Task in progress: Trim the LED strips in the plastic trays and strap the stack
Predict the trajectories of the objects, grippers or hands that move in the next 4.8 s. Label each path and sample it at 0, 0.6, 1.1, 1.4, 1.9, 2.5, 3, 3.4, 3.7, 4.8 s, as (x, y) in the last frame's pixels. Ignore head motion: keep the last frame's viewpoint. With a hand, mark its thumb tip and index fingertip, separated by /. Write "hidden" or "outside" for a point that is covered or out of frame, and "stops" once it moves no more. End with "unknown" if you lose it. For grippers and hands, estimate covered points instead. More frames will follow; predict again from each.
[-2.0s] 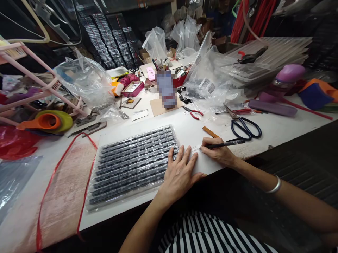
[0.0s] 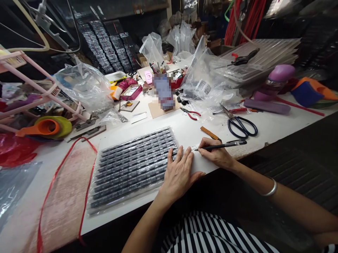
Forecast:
black pen: (223, 145) (220, 147) (220, 149) (222, 147) (224, 142) (222, 146) (222, 147) (222, 147) (222, 140) (206, 122)
small white paper label: (194, 149) (196, 149) (195, 149) (196, 149) (196, 149) (195, 148) (195, 148) (195, 148) (195, 148) (191, 140)
clear ribbed plastic tray lid: (134, 167) (134, 167) (134, 167) (134, 167) (134, 167) (134, 167) (134, 167) (134, 167) (134, 167) (142, 164)
right hand: (199, 149)/(202, 151) (198, 151)/(201, 155) (198, 152)/(202, 155) (199, 150)/(203, 154) (200, 149)/(204, 152) (200, 149)/(203, 153) (200, 150)/(204, 154) (201, 149)/(204, 153) (201, 146)/(206, 150) (184, 148)/(186, 141)

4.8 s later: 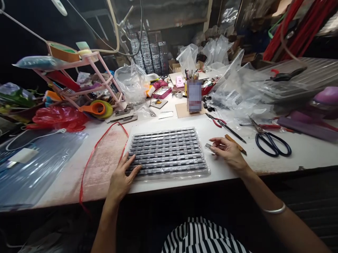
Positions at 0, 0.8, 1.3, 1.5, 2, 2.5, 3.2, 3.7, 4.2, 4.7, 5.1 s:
small white paper label: (209, 146) (216, 138) (201, 151) (200, 152) outside stops
plastic tray of black LED strips: (167, 153) (167, 153) (167, 153) (167, 153) (167, 153) (181, 147) (246, 206) outside outside outside outside
clear ribbed plastic tray lid: (167, 153) (163, 129) (176, 141) (177, 141) (178, 149) (177, 148) (217, 187) (251, 206) (333, 227) (335, 226) outside
left hand: (140, 165)/(135, 154) (141, 170)/(135, 150) (148, 172)/(140, 151) (149, 172)/(141, 150) (154, 177)/(146, 152) (145, 148)/(142, 142) (181, 153)/(182, 145) (221, 185)/(210, 170) (315, 229)/(291, 221) (314, 233)/(292, 230) (307, 229)/(292, 230)
right hand: (210, 146)/(211, 142) (220, 139)/(218, 139) (203, 148)/(204, 150) (202, 147)/(203, 150) (222, 137)/(215, 136) (209, 142)/(203, 135) (278, 218)/(274, 198) (325, 216)/(300, 203) outside outside outside

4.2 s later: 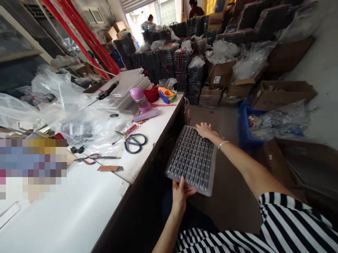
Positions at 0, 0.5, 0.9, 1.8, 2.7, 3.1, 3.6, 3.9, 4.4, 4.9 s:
left hand: (183, 175)/(182, 178) (186, 176)/(185, 183) (185, 176)/(185, 183) (185, 176)/(185, 182) (168, 175)/(174, 181) (170, 162)/(167, 159) (176, 151)/(174, 148) (176, 151)/(177, 147) stops
right hand: (194, 128)/(195, 126) (204, 128)/(206, 127) (209, 124)/(210, 124) (216, 139)/(206, 134) (217, 138)/(220, 133) (212, 137)/(216, 133) (210, 138)/(213, 132) (216, 137)/(216, 134) (216, 143)/(212, 139) (208, 142)/(205, 137)

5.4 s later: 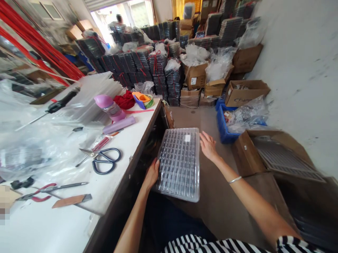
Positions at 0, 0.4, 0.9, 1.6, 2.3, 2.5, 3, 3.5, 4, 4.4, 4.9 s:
left hand: (158, 160)/(159, 157) (163, 159)/(157, 152) (169, 160)/(163, 151) (151, 191)/(147, 178) outside outside outside/(130, 239) (154, 184)/(154, 173) (167, 148)/(161, 144) (163, 148)/(164, 146) (165, 149)/(167, 147)
right hand: (200, 140)/(198, 133) (195, 147)/(199, 141) (191, 149)/(198, 143) (190, 150)/(197, 140) outside/(126, 242) outside (237, 206)/(227, 196) (209, 168)/(211, 165) (220, 166)/(219, 166) (191, 151)/(200, 150) (191, 151)/(193, 149)

